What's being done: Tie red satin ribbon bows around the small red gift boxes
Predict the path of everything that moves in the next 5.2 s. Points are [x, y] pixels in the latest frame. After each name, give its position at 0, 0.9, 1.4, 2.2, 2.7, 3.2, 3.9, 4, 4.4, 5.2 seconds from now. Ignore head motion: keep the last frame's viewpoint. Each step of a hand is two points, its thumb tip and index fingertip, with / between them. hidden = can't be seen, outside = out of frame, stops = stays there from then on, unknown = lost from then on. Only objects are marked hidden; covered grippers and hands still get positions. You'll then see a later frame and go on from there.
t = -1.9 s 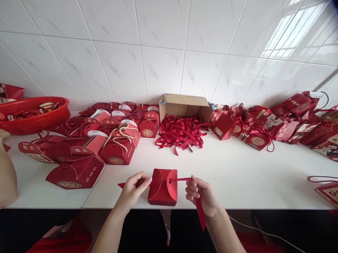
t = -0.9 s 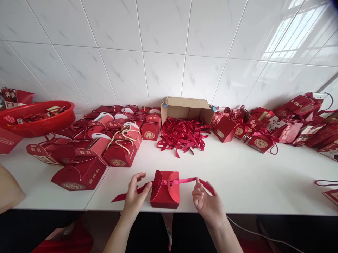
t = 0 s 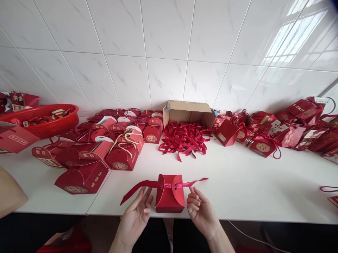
red satin ribbon: [170, 186] [169, 190] [168, 194] [168, 194] [171, 166] [168, 175] [169, 175] [168, 176] [170, 176] [171, 189]
left hand: [145, 193]/[145, 187] [128, 162]/[126, 161] [148, 156]/[146, 157] [153, 158]/[151, 161] [168, 166]/[168, 168] [169, 172]/[169, 181] [165, 171]/[172, 180] [165, 175]/[175, 181] [144, 189]/[138, 172] [155, 187]/[157, 185]
right hand: [195, 188]/[195, 190] [199, 164]/[195, 161] [192, 155]/[188, 162] [194, 152]/[188, 159] [181, 161]/[175, 158] [176, 174]/[166, 174] [184, 172]/[169, 174] [184, 172]/[169, 174] [200, 179]/[194, 176] [189, 185]/[187, 197]

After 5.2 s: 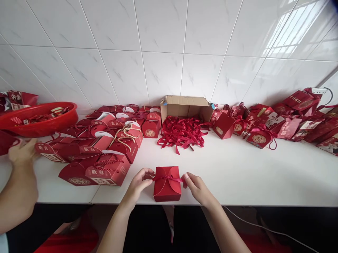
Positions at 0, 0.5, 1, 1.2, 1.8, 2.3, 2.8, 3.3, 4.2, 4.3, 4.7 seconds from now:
red satin ribbon: [167, 178] [168, 178] [168, 180] [169, 179] [176, 175] [173, 174] [169, 175] stops
left hand: [153, 177]/[155, 175] [153, 176]/[144, 186] [148, 180]/[140, 189] [146, 176]/[143, 173] [170, 186]/[165, 188] [164, 172]/[160, 178] [155, 175]/[152, 176] [150, 177]/[148, 187] [164, 169]/[168, 167] [164, 174]/[164, 173] [164, 179]/[165, 175]
right hand: [185, 174]/[184, 186] [186, 177]/[193, 188] [192, 178]/[197, 189] [192, 174]/[187, 184] [189, 175]/[185, 169] [182, 178]/[181, 172] [173, 175]/[169, 179] [171, 177]/[169, 181] [168, 177]/[169, 183] stops

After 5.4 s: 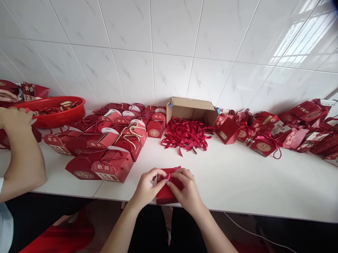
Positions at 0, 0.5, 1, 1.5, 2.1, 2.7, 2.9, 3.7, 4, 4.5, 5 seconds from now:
red satin ribbon: [168, 177] [171, 174] [174, 179] [173, 181] [171, 181] [171, 187] stops
left hand: [165, 178]/[165, 178] [167, 174]/[168, 173] [167, 177]/[170, 178] [168, 177]/[171, 179] [166, 179]/[169, 181] [163, 182]/[168, 186] [163, 179]/[167, 185] [167, 177]/[165, 182] [167, 180]/[166, 188] [161, 176]/[162, 183] [171, 178]/[164, 182]
right hand: [169, 181]/[168, 177] [170, 179]/[168, 183] [180, 179]/[175, 175] [183, 183]/[179, 177] [178, 180]/[169, 177] [179, 183]/[165, 188] [177, 184]/[165, 188] [178, 185]/[165, 190] [179, 185]/[165, 191] [178, 185]/[165, 189] [179, 184]/[172, 189]

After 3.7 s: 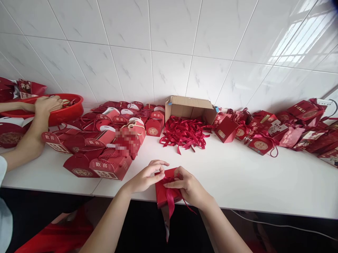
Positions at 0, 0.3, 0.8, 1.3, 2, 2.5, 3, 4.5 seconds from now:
red satin ribbon: [168, 183] [168, 183] [168, 180] [170, 181] [174, 180] [176, 180] [177, 179] [169, 183]
left hand: [165, 174]/[162, 179] [165, 177]/[164, 185] [159, 174]/[160, 180] [168, 175]/[161, 179] [171, 180]/[159, 181] [174, 178]/[159, 180] stops
right hand: [176, 182]/[163, 187] [176, 182]/[163, 187] [176, 182]/[162, 186] [177, 181]/[170, 186] [182, 178]/[185, 181] [182, 178]/[185, 181] [186, 175]/[188, 179] [188, 187]/[189, 182]

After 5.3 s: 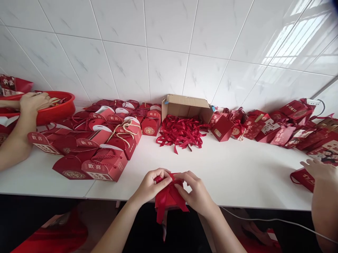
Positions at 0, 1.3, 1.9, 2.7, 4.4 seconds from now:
small square red gift box: [170, 192] [170, 194] [173, 194] [273, 144] [273, 144]
red satin ribbon: [171, 183] [170, 187] [173, 189] [278, 139] [278, 139]
red box with round gold emblem: [70, 167] [70, 167] [70, 167] [70, 167] [84, 170]
left hand: [171, 178]/[168, 184] [174, 188]/[163, 191] [148, 176]/[152, 174] [156, 183]/[155, 177] [92, 177]/[67, 168]
right hand: [178, 185]/[172, 177] [186, 179]/[183, 184] [179, 226]/[184, 174] [224, 180]/[234, 177] [185, 173]/[184, 165]

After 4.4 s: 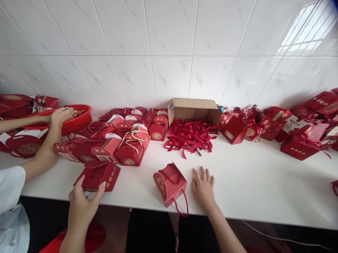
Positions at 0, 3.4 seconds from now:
red box with round gold emblem: [99, 176] [133, 166]
red box with round gold emblem: [86, 153] [93, 162]
red box with cream label and gold characters: [68, 150] [75, 149]
left hand: [105, 183]/[85, 175] [74, 159]/[68, 152]

